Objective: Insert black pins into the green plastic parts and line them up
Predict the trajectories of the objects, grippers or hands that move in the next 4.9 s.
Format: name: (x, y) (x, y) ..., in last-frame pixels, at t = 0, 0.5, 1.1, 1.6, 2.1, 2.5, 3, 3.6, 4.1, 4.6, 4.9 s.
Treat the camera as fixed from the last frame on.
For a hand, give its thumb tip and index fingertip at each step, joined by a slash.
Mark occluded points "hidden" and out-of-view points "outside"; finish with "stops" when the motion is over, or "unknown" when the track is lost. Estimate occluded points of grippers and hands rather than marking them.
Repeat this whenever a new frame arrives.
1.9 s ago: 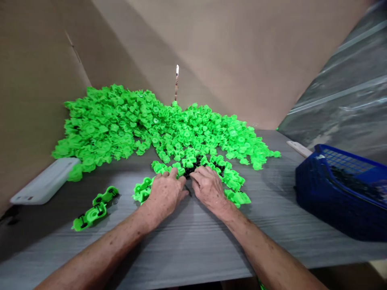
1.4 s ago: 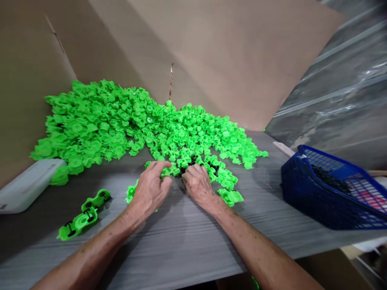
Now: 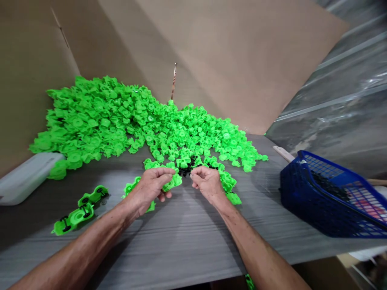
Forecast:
green plastic toy car body: (172, 182) (170, 178) (172, 182) (172, 184) (172, 184) (174, 181) (175, 181) (165, 171) (173, 177) (171, 183) (171, 183)
black axle pin: hidden hidden hidden hidden hidden hidden hidden hidden hidden (186, 192) (178, 200)
left hand: (175, 176)/(177, 173) (173, 174)/(173, 170) (175, 172)/(178, 176) (177, 172)/(179, 178) (180, 174)/(177, 180) (177, 174)/(177, 179) (178, 175)/(177, 178) (176, 175)/(169, 164) (179, 172)/(177, 166) (178, 171)/(180, 176) (177, 173)/(181, 179)
right hand: (191, 175)/(191, 177) (192, 178)/(187, 182) (190, 174)/(190, 175) (185, 183)/(180, 187) (184, 187)/(176, 191) (184, 188)/(175, 191) (182, 190)/(174, 191) (191, 175)/(187, 172) (193, 177)/(191, 179) (185, 180)/(190, 178) (186, 183)/(186, 176)

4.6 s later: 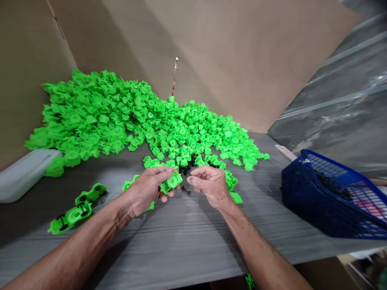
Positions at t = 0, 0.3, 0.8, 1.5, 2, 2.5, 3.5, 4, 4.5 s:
green plastic toy car body: (171, 182) (171, 182) (171, 187) (164, 175) (167, 176) (173, 190) (170, 180) (174, 186) (172, 188)
black axle pin: (186, 191) (178, 199) (178, 199) (145, 239) (182, 180) (180, 183) hidden hidden hidden
black axle pin: hidden (187, 176) (178, 182) (195, 208) (195, 208) (195, 208) hidden hidden hidden
left hand: (178, 170)/(180, 174) (177, 171)/(181, 178) (177, 175)/(179, 183) (171, 164)/(171, 169) (178, 166)/(176, 172) (185, 173)/(181, 183) (182, 172)/(178, 171) (183, 170)/(185, 177) (182, 170)/(185, 178)
right hand: (186, 179)/(190, 177) (186, 182)/(186, 175) (182, 184)/(178, 188) (142, 255)/(153, 252) (185, 182)/(181, 175) (184, 184)/(177, 187) (181, 186)/(177, 178) (185, 184)/(181, 189) (185, 185)/(182, 191)

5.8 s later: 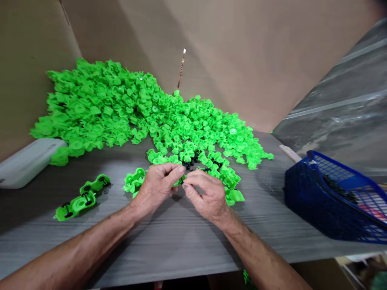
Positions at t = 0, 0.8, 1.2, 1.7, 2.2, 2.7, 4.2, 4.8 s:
green plastic toy car body: (179, 180) (181, 177) (153, 177) (121, 177) (92, 177) stops
green plastic toy car body: hidden (140, 199) (140, 199) (140, 199) (152, 199) (174, 173) (163, 175) (141, 169)
left hand: (188, 168)/(183, 180) (186, 172)/(187, 179) (139, 146)/(141, 144) (117, 168)/(119, 163) (150, 203)/(155, 200) (169, 167)/(174, 159) (175, 165)/(170, 170) (159, 152)/(155, 153)
right hand: (188, 183)/(183, 188) (186, 184)/(184, 191) (182, 184)/(177, 184) (183, 176)/(179, 176) (178, 174)/(178, 178) (184, 172)/(178, 174) (172, 179)/(167, 181) (165, 181)/(159, 179)

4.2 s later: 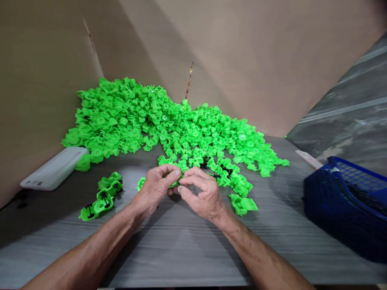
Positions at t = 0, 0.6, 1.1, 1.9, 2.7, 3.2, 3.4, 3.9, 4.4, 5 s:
green plastic toy car body: (176, 180) (156, 175) (118, 154) (128, 163) (174, 176) (173, 183) (175, 184) (175, 182) stops
left hand: (185, 171)/(181, 176) (170, 158)/(166, 160) (127, 135)/(127, 138) (148, 145)/(142, 148) (183, 178)/(179, 168) (183, 172)/(179, 176) (184, 173)/(179, 177) (184, 172)/(179, 175) (181, 171)/(180, 171) (178, 172)/(179, 173)
right hand: (183, 184)/(178, 186) (176, 186)/(171, 184) (122, 222)/(124, 220) (148, 200)/(149, 206) (186, 181)/(180, 183) (184, 184)/(177, 190) (184, 185)/(177, 191) (184, 184)/(180, 188) (185, 183)/(179, 187) (183, 183)/(180, 192)

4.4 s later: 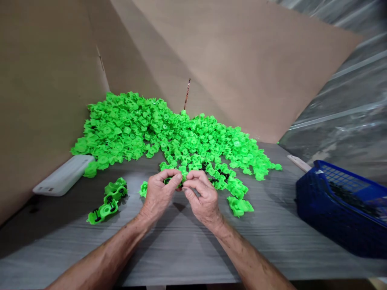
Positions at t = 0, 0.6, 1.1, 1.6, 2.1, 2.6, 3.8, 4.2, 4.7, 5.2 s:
green plastic toy car body: (181, 179) (180, 181) (145, 163) (118, 179) (93, 194) stops
green plastic toy car body: (144, 189) (144, 189) (144, 189) (144, 189) (144, 189) (144, 189) (180, 176) (185, 177) (188, 179) (192, 185)
green toy car body with black pins: (103, 212) (103, 212) (103, 212) (108, 206) (111, 202) hidden (108, 207) stops
left hand: (183, 175)/(182, 175) (181, 176)/(181, 177) (152, 160)/(153, 160) (133, 179)/(134, 179) (155, 197)/(162, 186) (142, 201)/(145, 182) (178, 180)/(180, 170) (184, 168)/(187, 168) (186, 172)/(192, 173) (192, 177)/(195, 177)
right hand: (187, 186)/(182, 189) (185, 186)/(183, 194) (186, 186)/(181, 188) (189, 188)/(185, 192) (191, 188)/(189, 192) (188, 190)/(184, 194) (200, 185)/(194, 184) (199, 185)/(194, 188) (202, 178)/(199, 179) (195, 183)/(193, 186)

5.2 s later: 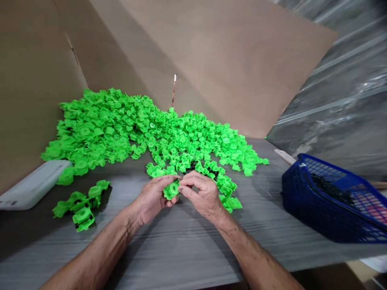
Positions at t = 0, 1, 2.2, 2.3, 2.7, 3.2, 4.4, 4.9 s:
green plastic toy car body: (172, 190) (166, 195) (167, 188) (165, 186) (174, 182) (172, 184) (172, 193) (172, 194)
black axle pin: (179, 186) hidden hidden hidden (177, 178) (174, 186) (166, 194) (165, 194)
black axle pin: hidden hidden hidden hidden hidden (185, 181) (179, 183) (178, 185)
left hand: (177, 179)/(181, 179) (182, 177)/(181, 182) (175, 175)/(169, 169) (173, 173)/(165, 170) (178, 182)/(175, 171) (166, 165)/(176, 176) (178, 174)/(178, 184) (178, 174)/(178, 185)
right hand: (179, 186)/(178, 188) (179, 191)/(176, 194) (194, 179)/(191, 181) (193, 181)/(190, 182) (187, 182)/(185, 185) (189, 184)/(183, 185) (183, 186)/(181, 186) (180, 188)/(177, 190)

